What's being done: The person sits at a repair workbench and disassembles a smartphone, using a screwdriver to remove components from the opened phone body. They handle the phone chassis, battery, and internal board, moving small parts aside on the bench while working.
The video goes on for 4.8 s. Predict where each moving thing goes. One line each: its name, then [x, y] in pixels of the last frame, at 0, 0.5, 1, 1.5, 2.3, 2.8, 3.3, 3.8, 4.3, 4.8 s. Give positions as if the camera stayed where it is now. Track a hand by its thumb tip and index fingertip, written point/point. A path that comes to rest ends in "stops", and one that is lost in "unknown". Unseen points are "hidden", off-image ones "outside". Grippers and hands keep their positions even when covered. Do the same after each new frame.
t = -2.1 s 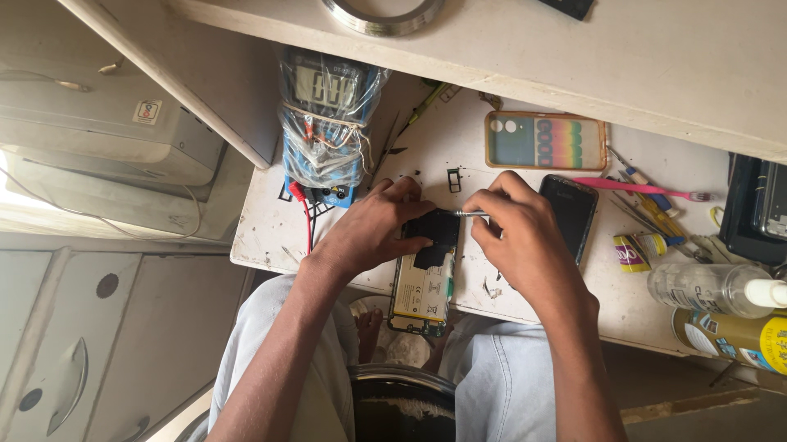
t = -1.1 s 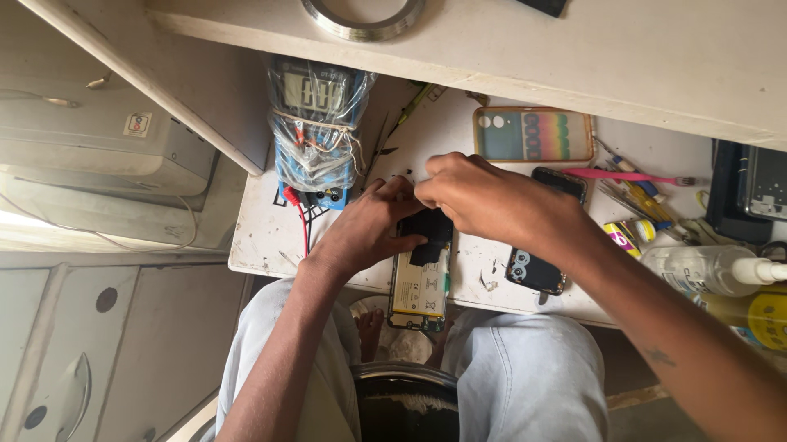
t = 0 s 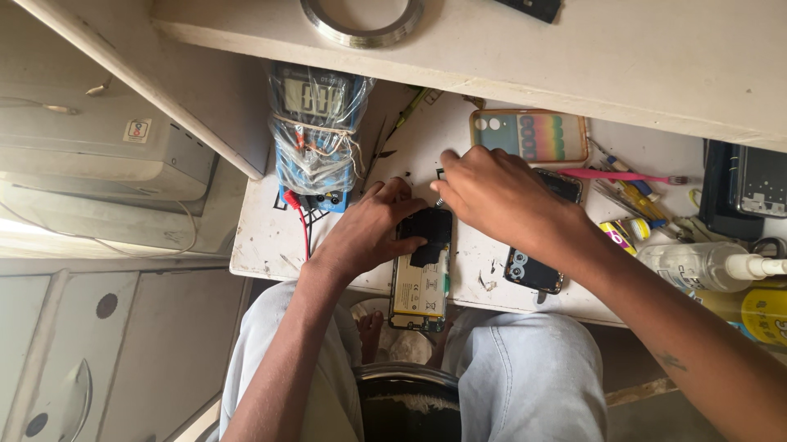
silver precision screwdriver: [440, 200] [450, 199] [481, 193] [497, 234] [492, 239] [486, 239] [489, 239] [501, 203] [480, 210] [472, 199]
black plastic motherboard cover: [427, 233] [427, 233] [427, 233] [427, 233] [427, 233] [427, 233] [428, 233] [431, 229] [456, 198] [516, 145]
left hand: [418, 246]/[426, 205] [419, 249]/[427, 206] [419, 245]/[425, 204] [421, 247]/[426, 205] [423, 248]/[426, 205] [420, 249]/[428, 204] [422, 247]/[426, 203] [424, 245]/[424, 201] [450, 217]/[451, 174] [509, 163]/[522, 121]
right hand: [441, 192]/[457, 183] [449, 188]/[471, 192] [479, 202]/[485, 192] [508, 235]/[506, 234] [512, 239]/[509, 240] [504, 238]/[499, 241] [507, 239]/[503, 240] [513, 204]/[513, 205] [470, 210]/[479, 203] [475, 206]/[479, 203]

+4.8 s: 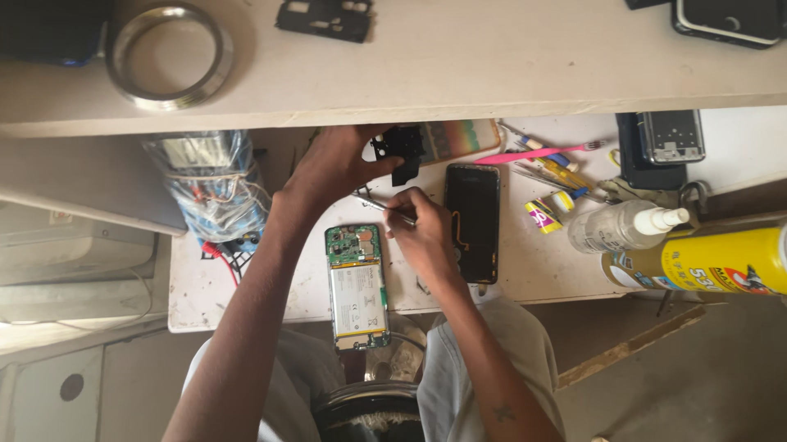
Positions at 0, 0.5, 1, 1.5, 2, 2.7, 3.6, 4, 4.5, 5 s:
black plastic motherboard cover: [400, 150] [418, 148] stops
dark phone back panel: [472, 223] [472, 223] [472, 223] [472, 223] [472, 223] [472, 223] [472, 223] [472, 223] [483, 218] [364, 310]
left hand: [397, 168]/[400, 125] [416, 163]/[415, 123] [419, 165]/[419, 121] [418, 164]/[417, 120] [417, 165]/[413, 125] [417, 162]/[413, 121] [335, 306]/[327, 284] [319, 281]/[314, 289] [299, 272]/[296, 293] [265, 282]/[275, 238]
right hand: [387, 213]/[390, 210] [387, 213]/[391, 208] [387, 212]/[392, 207] [385, 210]/[390, 207] [384, 210]/[391, 207] [386, 210]/[391, 206] [377, 215]/[380, 208] [497, 256]/[514, 253] [506, 250]/[512, 245] [394, 332]/[377, 326]

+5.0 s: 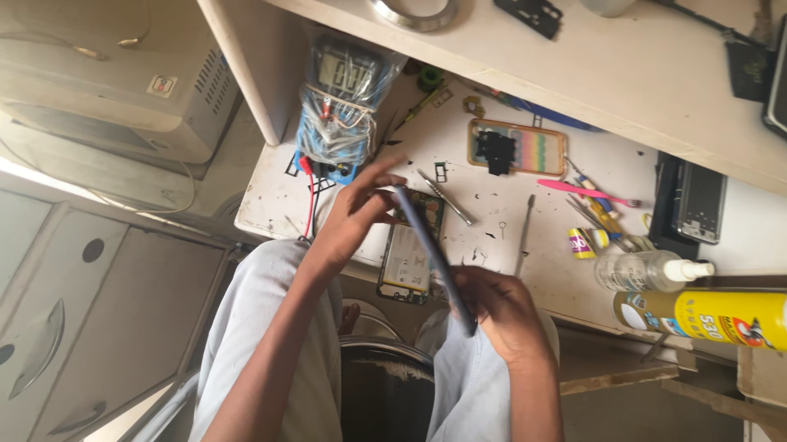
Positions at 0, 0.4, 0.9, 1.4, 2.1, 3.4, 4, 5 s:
dark phone back panel: [434, 258] [395, 289] [418, 301] [430, 299] [433, 297] [433, 283] [427, 252] [373, 222]
left hand: [391, 196]/[402, 168] [367, 239]/[373, 245] [413, 315]/[417, 285] [409, 330]/[415, 303] [394, 320]/[406, 295] [399, 308]/[431, 282] [392, 257]/[404, 241] [377, 189]/[407, 201]
right hand: [463, 278]/[445, 272] [436, 285]/[426, 268] [449, 278]/[437, 282] [464, 273]/[450, 278] [465, 270]/[453, 275] [464, 263]/[453, 268] [484, 253]/[457, 260] [413, 234]/[416, 215]

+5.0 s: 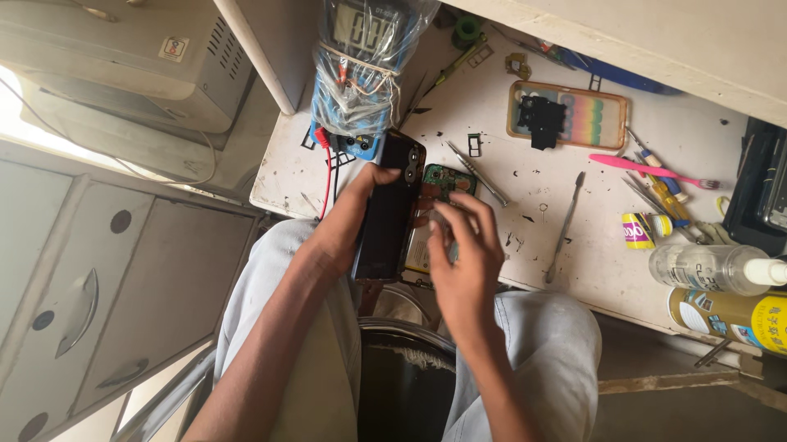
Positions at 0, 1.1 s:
left hand: [394, 171]/[430, 185] [395, 210]/[403, 180]

